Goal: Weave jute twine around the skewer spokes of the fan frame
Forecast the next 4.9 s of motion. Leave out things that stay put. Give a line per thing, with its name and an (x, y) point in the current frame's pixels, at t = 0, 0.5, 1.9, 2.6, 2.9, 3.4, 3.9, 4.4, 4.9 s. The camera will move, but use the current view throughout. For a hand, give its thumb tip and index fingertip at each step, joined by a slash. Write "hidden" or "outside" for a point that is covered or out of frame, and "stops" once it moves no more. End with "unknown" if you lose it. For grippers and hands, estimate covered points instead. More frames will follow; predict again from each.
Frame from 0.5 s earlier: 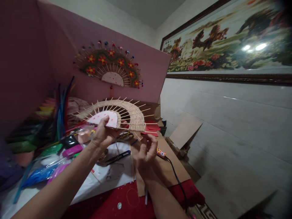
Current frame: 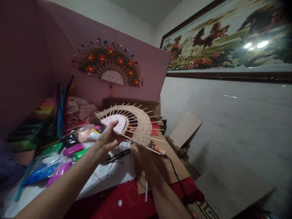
twine-woven skewer fan frame: (127, 122) (124, 122) (96, 130) (97, 131) (97, 132) (100, 135) (102, 137) (102, 138) (102, 141)
jute twine strand: hidden hidden (124, 145) (126, 143) (128, 143) (127, 143) (128, 141) (130, 140) (132, 140)
left hand: (119, 122)/(127, 121) (114, 123)/(120, 123) (86, 130)/(92, 127) (87, 131)/(91, 129) (87, 131)/(92, 129) (89, 133)/(96, 131) (91, 134)/(98, 133) stops

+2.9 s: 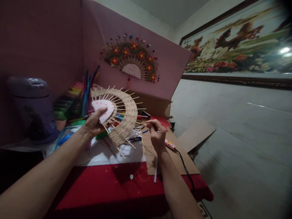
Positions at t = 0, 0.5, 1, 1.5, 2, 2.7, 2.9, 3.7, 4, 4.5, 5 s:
twine-woven skewer fan frame: (116, 113) (119, 115) (120, 117) (120, 118) (120, 121) (122, 123) (122, 122) (122, 124) (122, 125) (123, 127) (123, 128)
jute twine strand: (143, 125) (142, 125) (142, 124) (145, 124) (147, 124) (146, 123) (146, 124) (148, 125) (150, 124) (152, 126) (151, 123)
left hand: (108, 110)/(112, 109) (111, 111)/(116, 111) (112, 112)/(118, 113) (112, 112)/(117, 112) (112, 114)/(116, 113) (113, 115)/(121, 115) (113, 115)/(121, 115) (112, 117)/(118, 118) (114, 118)/(119, 119) (113, 120)/(117, 126) (114, 121)/(117, 127)
right hand: (148, 124)/(146, 124) (145, 124)/(144, 125) (145, 124)/(144, 124) (148, 123)/(148, 125) (151, 121)/(151, 123) (147, 122)/(146, 125) (147, 122)/(146, 124) (154, 120)/(153, 121) (157, 119)/(156, 122) (158, 118)/(157, 122) (151, 120)/(151, 123)

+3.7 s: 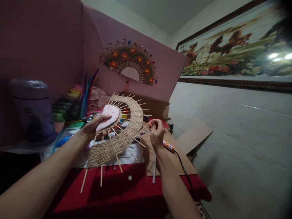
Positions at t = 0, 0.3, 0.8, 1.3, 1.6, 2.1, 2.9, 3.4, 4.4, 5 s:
twine-woven skewer fan frame: (120, 125) (121, 126) (122, 128) (122, 129) (122, 130) (122, 131) (125, 136) (126, 137) (124, 130) (124, 126)
jute twine strand: (146, 126) (149, 125) (150, 127) (149, 124) (150, 125) (151, 125) (156, 126) (155, 125) (148, 127) (148, 129)
left hand: (111, 118)/(117, 120) (113, 120)/(118, 121) (112, 121)/(116, 127) (113, 122)/(116, 128) (112, 122)/(115, 128) (113, 125)/(115, 132) (115, 130)/(116, 137) (117, 130)/(117, 137) (118, 122)/(120, 125) (115, 118)/(119, 118)
right hand: (153, 121)/(151, 123) (155, 120)/(154, 123) (156, 119)/(156, 123) (149, 121)/(149, 124) (148, 121)/(147, 125) (155, 120)/(154, 123) (161, 119)/(161, 123) (152, 122)/(153, 124) (142, 129)/(144, 125) (155, 128)/(155, 125)

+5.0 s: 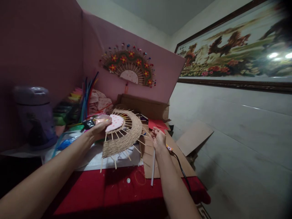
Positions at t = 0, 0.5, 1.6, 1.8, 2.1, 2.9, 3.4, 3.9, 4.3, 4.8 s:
twine-woven skewer fan frame: (123, 129) (126, 129) (130, 132) stops
left hand: (114, 121)/(118, 121) (122, 119)/(120, 123) (115, 150)/(117, 149) (115, 152)/(116, 152) (115, 151)/(116, 153) (117, 149)/(115, 153) (118, 148)/(116, 152) stops
right hand: (154, 130)/(153, 128) (155, 124)/(152, 125) (133, 134)/(133, 138) (134, 134)/(133, 138) unknown

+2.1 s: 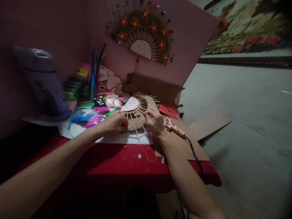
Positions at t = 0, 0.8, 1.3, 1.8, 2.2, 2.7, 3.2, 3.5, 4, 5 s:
floral-patterned hot glue gun: (174, 127) (174, 127) (174, 127) (174, 127) (174, 127) (174, 127) (171, 124) (182, 121) (147, 130) (142, 129)
left hand: (125, 128)/(125, 130) (127, 126)/(125, 130) (127, 126)/(126, 129) (127, 126)/(125, 130) (128, 127)/(125, 130) (126, 126)/(126, 129) (126, 126)/(126, 128) (127, 126)/(127, 129) (132, 127)/(126, 131) (129, 127)/(127, 131)

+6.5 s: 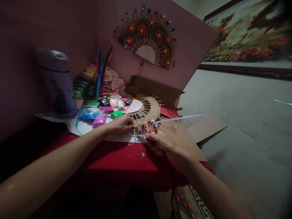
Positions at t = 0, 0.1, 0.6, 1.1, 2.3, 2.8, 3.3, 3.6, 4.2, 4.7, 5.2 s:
floral-patterned hot glue gun: (150, 128) (149, 128) (149, 129) (150, 129) (150, 129) (160, 130) (182, 127) (178, 132) stops
right hand: (147, 138)/(150, 142) (147, 138)/(150, 142) (146, 138)/(151, 142) (146, 137)/(150, 142) (145, 138)/(150, 142) (157, 136)/(156, 139) (179, 132)/(177, 132) (179, 135)/(176, 129) (150, 128)/(151, 131) (144, 118)/(143, 118) (141, 117)/(139, 117)

